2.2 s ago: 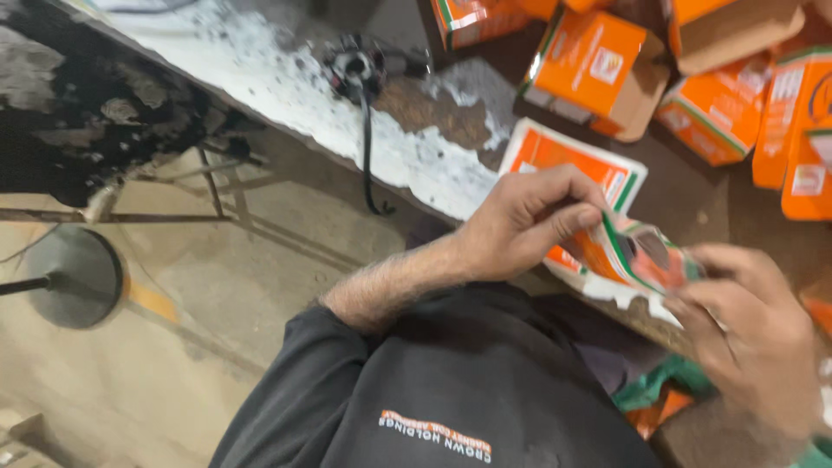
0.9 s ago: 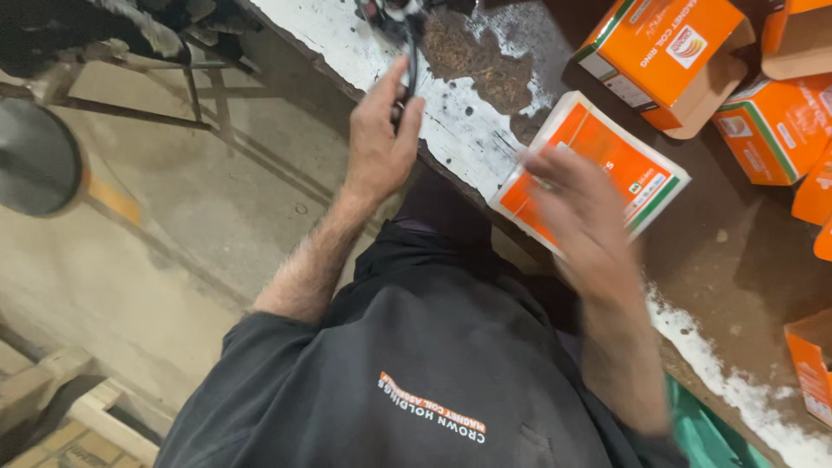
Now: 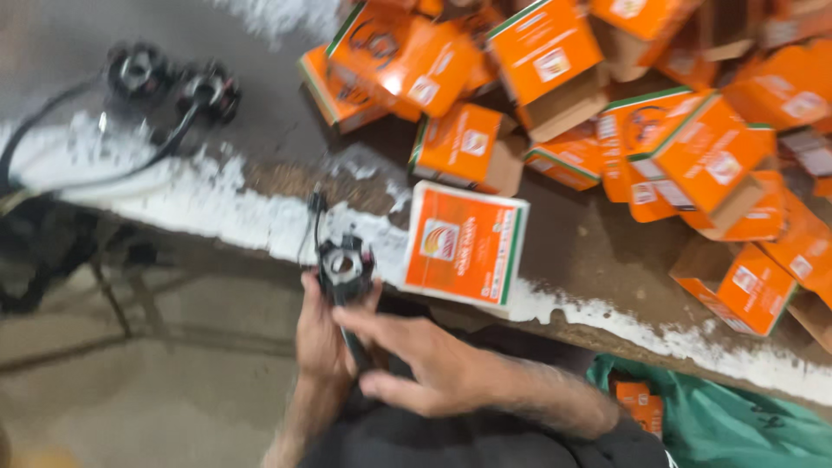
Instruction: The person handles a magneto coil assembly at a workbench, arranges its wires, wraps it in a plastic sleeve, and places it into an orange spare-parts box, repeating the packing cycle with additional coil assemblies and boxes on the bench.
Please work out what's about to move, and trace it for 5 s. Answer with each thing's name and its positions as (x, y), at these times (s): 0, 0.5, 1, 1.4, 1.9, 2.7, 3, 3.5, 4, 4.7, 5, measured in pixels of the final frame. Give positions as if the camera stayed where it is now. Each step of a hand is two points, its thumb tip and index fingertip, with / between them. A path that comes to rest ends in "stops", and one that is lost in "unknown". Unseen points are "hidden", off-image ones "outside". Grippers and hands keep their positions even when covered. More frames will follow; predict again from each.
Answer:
black magneto coil with cable: (343, 266) (454, 315) (461, 314) (488, 257) (496, 242) (440, 200) (451, 196) (458, 307) (481, 244) (488, 280) (498, 249)
left hand: (306, 276)/(358, 262) (415, 309)/(461, 279) (420, 286)/(467, 282) (451, 258)/(479, 232) (466, 265)/(476, 222) (395, 203)/(420, 183) (417, 217)/(421, 180) (441, 271)/(457, 259) (443, 245)/(441, 193) (504, 300)/(497, 213) (524, 243)/(471, 153)
right hand: (379, 384)/(350, 315) (492, 240)/(447, 226) (546, 264)/(544, 241) (551, 267)/(590, 269) (502, 271)/(516, 269) (460, 377)/(456, 280) (444, 349)/(426, 286) (521, 253)/(522, 247) (500, 275)/(512, 241) (522, 266)/(522, 205) (558, 235)/(560, 167)

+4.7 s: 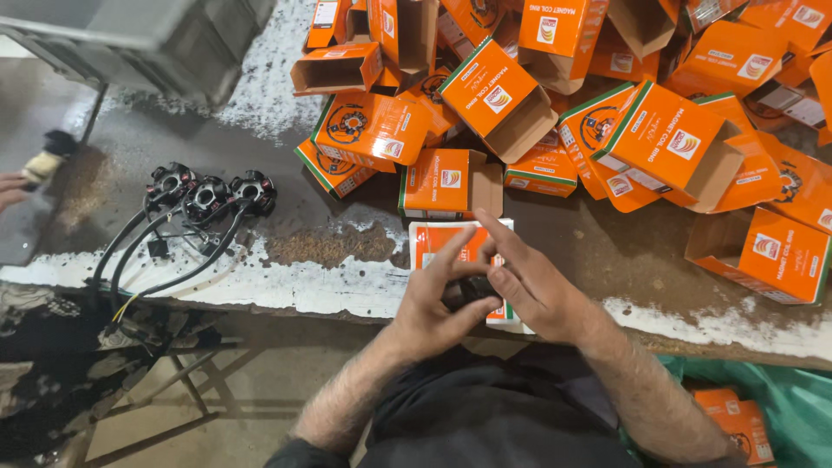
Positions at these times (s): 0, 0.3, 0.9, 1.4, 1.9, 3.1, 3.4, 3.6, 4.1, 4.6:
black magneto coil with cable: (471, 291) (468, 260) (495, 266) (506, 237) (581, 273) (577, 268) (577, 266) (540, 264) (525, 280) (502, 260)
left hand: (492, 307)/(462, 229) (484, 249)/(427, 185) (492, 233)/(479, 184) (475, 224)/(457, 199) (520, 323)/(512, 281) (465, 271)/(474, 288) (507, 280)/(493, 283) (509, 278)/(494, 282) (509, 282)/(497, 277) (491, 236)/(484, 234)
right hand: (493, 271)/(484, 218) (506, 234)/(502, 178) (501, 278)/(532, 204) (537, 260)/(548, 218) (602, 261)/(599, 246) (603, 257)/(599, 240) (604, 256)/(601, 233) (564, 255)/(566, 230) (516, 248)/(518, 211) (491, 261)/(511, 204)

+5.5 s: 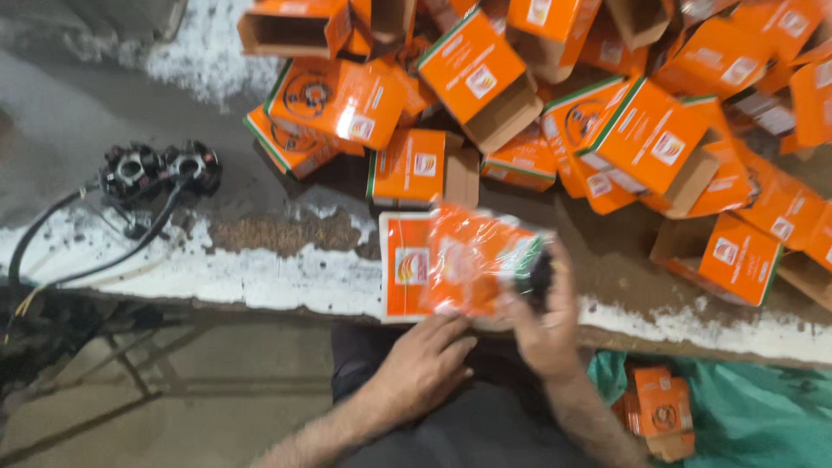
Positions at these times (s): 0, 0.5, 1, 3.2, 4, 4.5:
black magneto coil with cable: (530, 273) (515, 305) hidden hidden hidden hidden
orange plastic spare-parts pouch: (484, 263) (486, 312) (489, 331) hidden hidden hidden
black magneto coil with cable: (191, 169) hidden hidden hidden (269, 254) (329, 262)
left hand: (467, 377)/(474, 341) (468, 281)/(468, 272) (487, 298)/(487, 293) (182, 238)/(147, 227) (256, 302)/(233, 291) (233, 284)/(200, 278)
right hand: (509, 289)/(543, 235) (498, 324)/(533, 290) (511, 339)/(515, 336) (546, 292)/(554, 276) (317, 286)/(306, 221) (380, 233)/(369, 195)

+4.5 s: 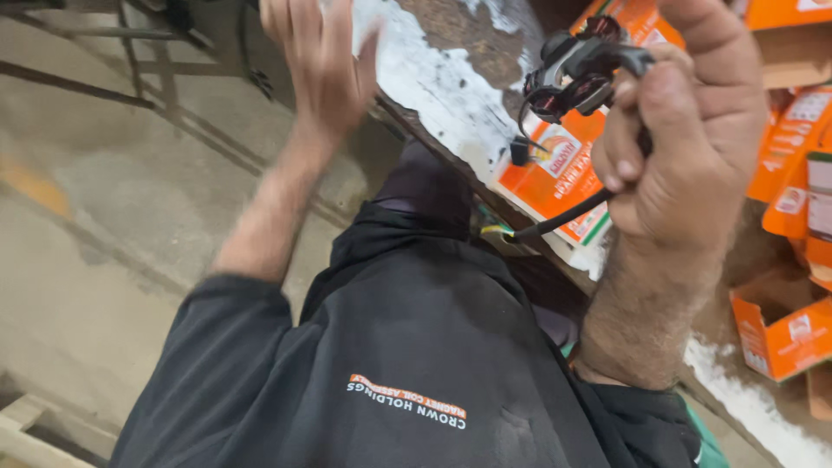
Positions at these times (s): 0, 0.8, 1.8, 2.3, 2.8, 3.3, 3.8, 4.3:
black magneto coil with cable: (572, 72) (595, 144) (591, 309) (626, 213) (624, 182) (616, 163) (587, 130) (602, 90)
left hand: (377, 23)/outside (525, 158)/(578, 146) (574, 259)/(597, 289) (569, 187)/(607, 191) (584, 195)/(596, 156) (588, 182)/(596, 138) (574, 129)/(572, 104) (609, 108)/(600, 49)
right hand: (661, 79)/(675, 20) (582, 303)/(604, 239) (645, 239)/(687, 218) (656, 262)/(694, 277) (636, 211)/(648, 221) (618, 199)/(620, 195) (579, 180)/(580, 163) (599, 238)/(635, 222)

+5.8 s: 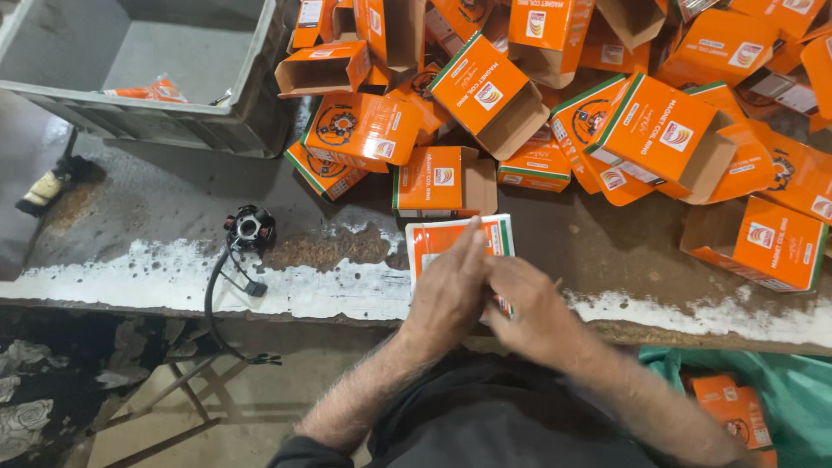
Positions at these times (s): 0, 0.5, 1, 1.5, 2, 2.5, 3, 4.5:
black magneto coil with cable: hidden (459, 277) (484, 232) (502, 256) (509, 263) (579, 267) (581, 264) (527, 268)
left hand: (484, 281)/(480, 223) (487, 278)/(435, 197) (464, 230)/(419, 192) (482, 228)/(479, 196) (479, 255)/(462, 218) (516, 311)/(517, 284) (435, 277)/(440, 276) (512, 270)/(498, 273)
right hand: (486, 309)/(473, 279) (491, 249)/(466, 206) (509, 264)/(530, 200) (554, 282)/(543, 202) (550, 261)/(544, 228) (603, 255)/(595, 245) (606, 250)/(599, 238) (527, 245)/(524, 208)

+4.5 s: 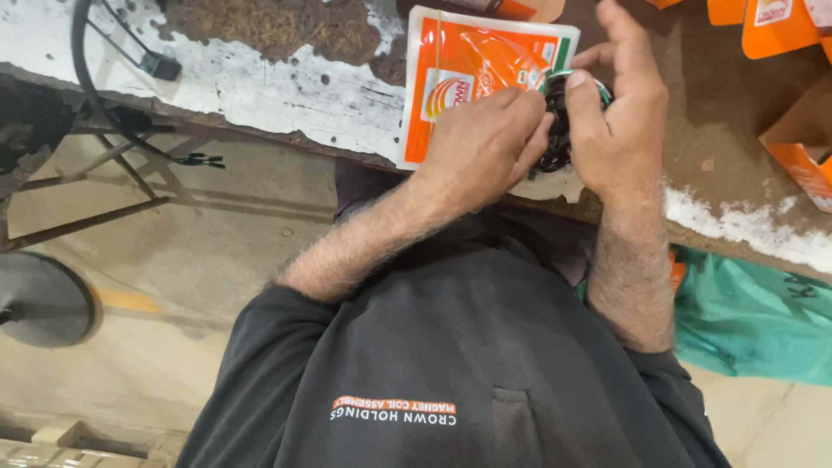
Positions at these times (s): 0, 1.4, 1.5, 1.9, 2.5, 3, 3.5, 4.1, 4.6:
black magneto coil with cable: (566, 120) (546, 82) (544, 79) (569, 92) (588, 182) (586, 166) (552, 170) hidden hidden
orange plastic spare-parts pouch: (487, 94) (474, 105) (471, 99) (491, 90) (531, 171) (533, 174) (526, 190) (538, 168) hidden
left hand: (545, 117)/(522, 117) (542, 47)/(539, 41) (529, 17)/(530, 16) (512, 252)/(523, 232) (535, 150)/(555, 113) (538, 130)/(537, 124) (532, 149)/(527, 150) (472, 141)/(478, 146) unknown
right hand: (581, 84)/(605, 16) (520, 89)/outside (494, 107)/outside (525, 120)/(595, 38) (562, 218)/(668, 127) (572, 201)/(608, 167) (548, 199)/(538, 187) (590, 184)/(583, 174) (639, 117)/(650, 108)

